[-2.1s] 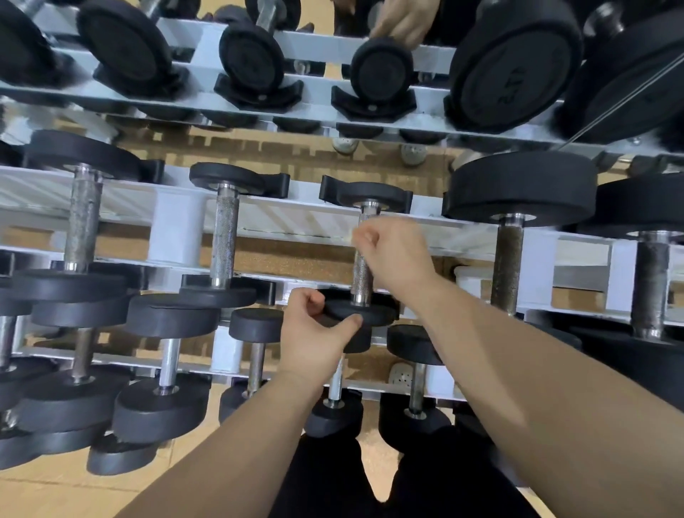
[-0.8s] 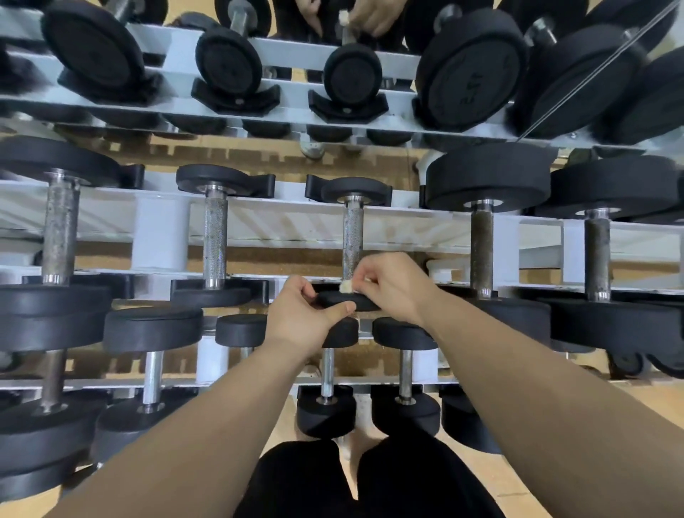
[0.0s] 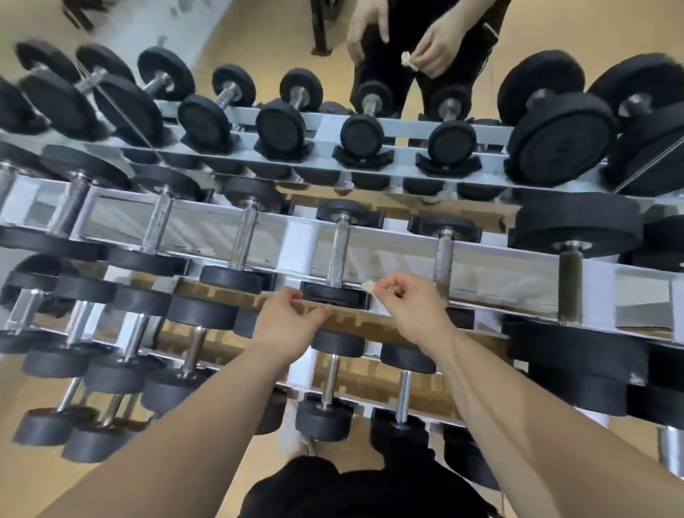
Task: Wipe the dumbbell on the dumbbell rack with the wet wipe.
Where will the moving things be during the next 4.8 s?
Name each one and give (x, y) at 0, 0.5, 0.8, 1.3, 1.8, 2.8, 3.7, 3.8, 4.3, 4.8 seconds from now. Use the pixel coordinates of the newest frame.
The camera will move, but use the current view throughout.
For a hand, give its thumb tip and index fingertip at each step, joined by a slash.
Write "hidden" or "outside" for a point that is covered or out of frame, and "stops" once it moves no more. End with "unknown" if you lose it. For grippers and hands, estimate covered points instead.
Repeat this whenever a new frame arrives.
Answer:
small crumpled white wet wipe: (368, 286) (327, 276) (327, 234) (328, 245) (333, 247) (339, 228) (336, 260) (330, 275) (339, 262) (328, 262)
left hand: (328, 302)/(304, 294) (307, 284)/(294, 283) (326, 292)/(308, 286) (329, 294)/(311, 290) (341, 295)/(318, 289) (359, 292)/(325, 291) (348, 292)/(324, 294) (339, 293)/(320, 293) (359, 290)/(313, 274) (321, 295)/(303, 276)
right hand: (376, 285)/(375, 291) (335, 277)/(333, 281) (333, 235)/(331, 235) (332, 246)/(330, 245) (338, 248)/(335, 248) (347, 229)/(347, 233) (342, 258)/(340, 257) (339, 275)/(337, 273) (338, 263)/(344, 268) (330, 261)/(334, 259)

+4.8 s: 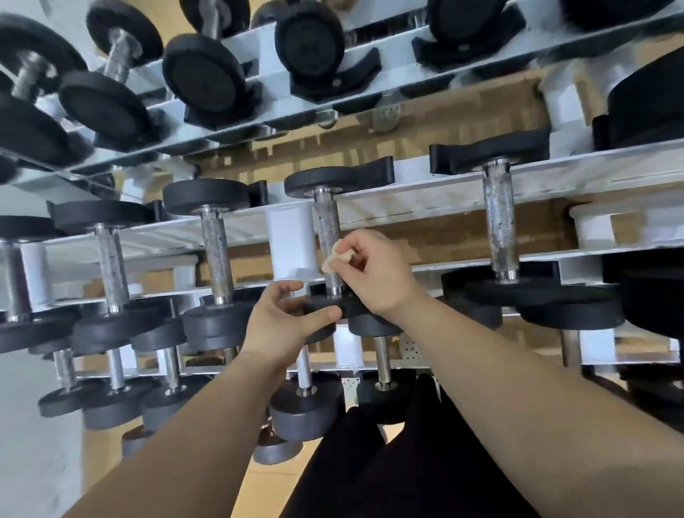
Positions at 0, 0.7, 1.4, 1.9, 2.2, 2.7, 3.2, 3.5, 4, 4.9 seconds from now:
small crumpled white wet wipe: (332, 262) (323, 217) (332, 262) (330, 275) (328, 220) (339, 218) (340, 262) (331, 218) (293, 251) (193, 242)
small thin-plated black dumbbell: (329, 244) (331, 245) (331, 243) (332, 240) (341, 245) (355, 241) (355, 238) (353, 241) (339, 236) (339, 236)
left hand: (338, 314)/(307, 289) (336, 310)/(305, 289) (338, 312)/(300, 302) (345, 307)/(302, 303) (364, 303)/(320, 301) (369, 310)/(338, 302) (375, 309)/(336, 303) (370, 310)/(334, 305) (312, 312)/(293, 308) (196, 316)/(179, 317)
right hand: (335, 260)/(339, 254) (327, 213)/(334, 220) (337, 256)/(347, 264) (333, 272)/(340, 272) (330, 219)/(332, 218) (341, 228)/(342, 219) (346, 266)/(356, 268) (343, 214)/(343, 214) (308, 256)/(296, 243) (196, 245)/(203, 241)

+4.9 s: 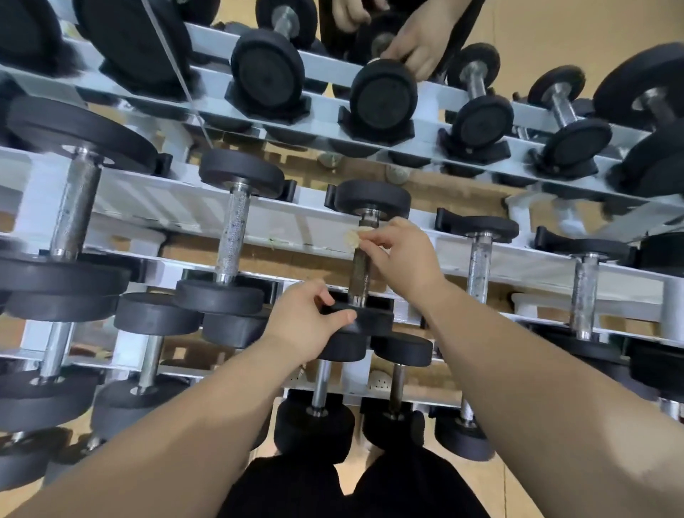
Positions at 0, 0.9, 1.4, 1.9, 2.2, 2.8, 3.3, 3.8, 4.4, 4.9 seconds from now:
small crumpled white wet wipe: (354, 237) (356, 240) (358, 249) (351, 274) (353, 265) (354, 277) (354, 269) (354, 270) (368, 259) (359, 261)
left hand: (351, 311)/(328, 307) (353, 311)/(328, 308) (356, 309)/(329, 304) (368, 309)/(329, 302) (368, 310)/(330, 302) (368, 313)/(330, 304) (368, 311)/(330, 302) (377, 311)/(336, 304) (361, 320)/(342, 307) (356, 316)/(329, 308)
right hand: (362, 242)/(361, 239) (359, 240)/(357, 243) (361, 256)/(354, 250) (362, 278)/(355, 272) (362, 266)/(351, 260) (370, 278)/(353, 269) (371, 265)/(355, 260) (372, 267)/(356, 260) (374, 275)/(357, 266) (363, 258)/(355, 257)

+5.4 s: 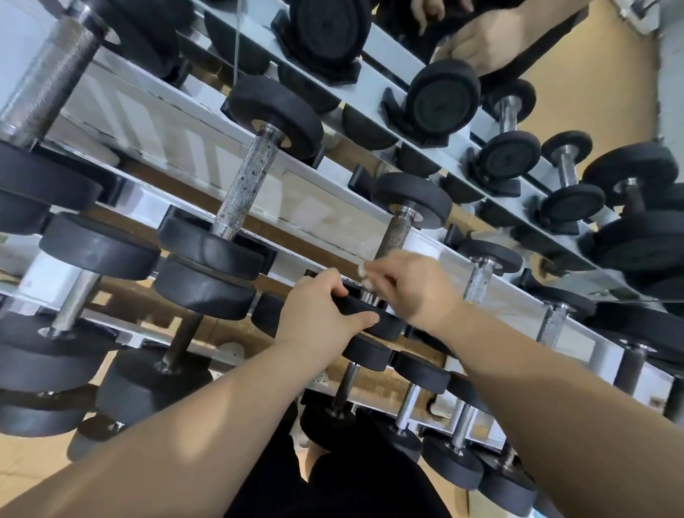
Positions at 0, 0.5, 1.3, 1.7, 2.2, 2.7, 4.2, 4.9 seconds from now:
small crumpled white wet wipe: (363, 271) (369, 268) (376, 243) (385, 248) (381, 227) (366, 250) (374, 249) (387, 226)
black dumbbell with rusty handle: (387, 255) (387, 256) (384, 256) (385, 257) (384, 256) (384, 256) (374, 248) (358, 243)
left hand: (377, 315)/(347, 299) (376, 313)/(345, 300) (376, 313)/(344, 299) (374, 313)/(343, 299) (371, 311)/(339, 298) (371, 310)/(338, 298) (391, 315)/(351, 300) (379, 314)/(311, 263)
right hand: (372, 267)/(366, 269) (377, 263)/(369, 268) (383, 231)/(391, 248) (396, 249)/(387, 241) (388, 232)/(380, 229) (371, 249)/(367, 257) (381, 257)/(379, 256) (385, 238)/(391, 239)

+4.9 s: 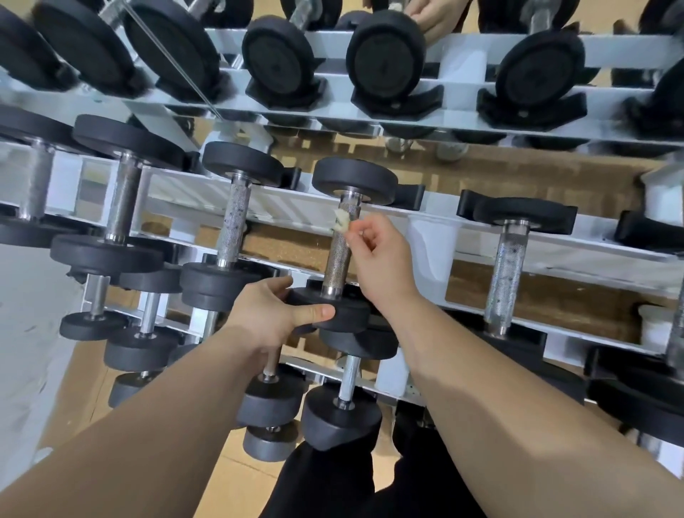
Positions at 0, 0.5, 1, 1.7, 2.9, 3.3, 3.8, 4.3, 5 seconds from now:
small crumpled white wet wipe: (341, 221) (352, 215) (350, 221) (331, 236) (302, 262) (221, 247) (218, 216) (216, 221) (224, 208)
black dumbbell with rusty handle: (341, 245) (343, 245) (343, 243) (346, 245) (362, 238) stops
left hand: (338, 311)/(295, 274) (339, 315)/(300, 287) (333, 315)/(299, 296) (344, 313)/(303, 295) (305, 311)/(279, 289) (198, 261)/(183, 260) (212, 281)/(206, 260) (210, 278)/(205, 250) (204, 281)/(205, 248)
right hand: (348, 233)/(347, 233) (357, 224)/(359, 228) (362, 224)/(357, 226) (337, 235)/(341, 240) (308, 269)/(303, 256) (222, 255)/(222, 239) (216, 215)/(216, 207) (219, 224)/(222, 226) (229, 208)/(234, 214)

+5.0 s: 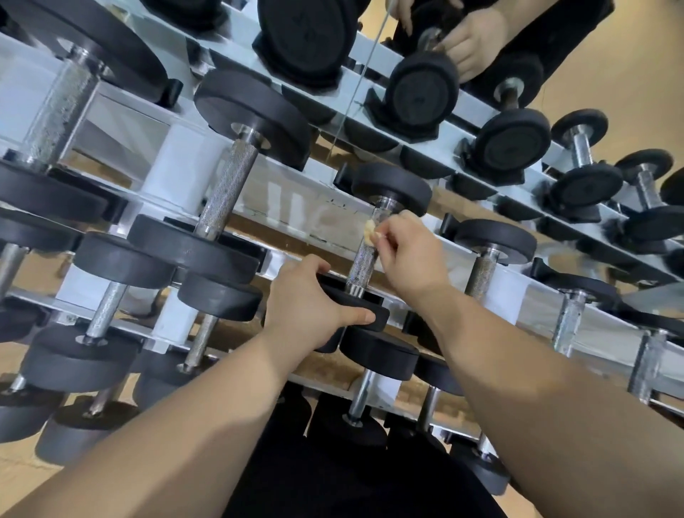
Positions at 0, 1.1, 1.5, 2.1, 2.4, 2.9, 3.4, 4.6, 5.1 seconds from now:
small crumpled white wet wipe: (370, 232) (361, 245) (370, 218) (359, 253) (371, 221) (373, 218) (365, 233) (356, 263) (363, 234)
left hand: (376, 315)/(331, 268) (376, 315)/(333, 260) (377, 315)/(334, 260) (380, 316)/(336, 264) (386, 316)/(336, 283) (387, 317)/(339, 284) (376, 310)/(322, 271) (365, 311)/(325, 306) (366, 309)/(316, 285)
right hand: (380, 234)/(382, 241) (361, 253)/(355, 252) (371, 229)/(367, 223) (366, 260)/(360, 259) (379, 218)/(371, 216) (378, 221)/(370, 227) (370, 240)/(366, 242) (361, 267)/(362, 270) (362, 244)/(365, 249)

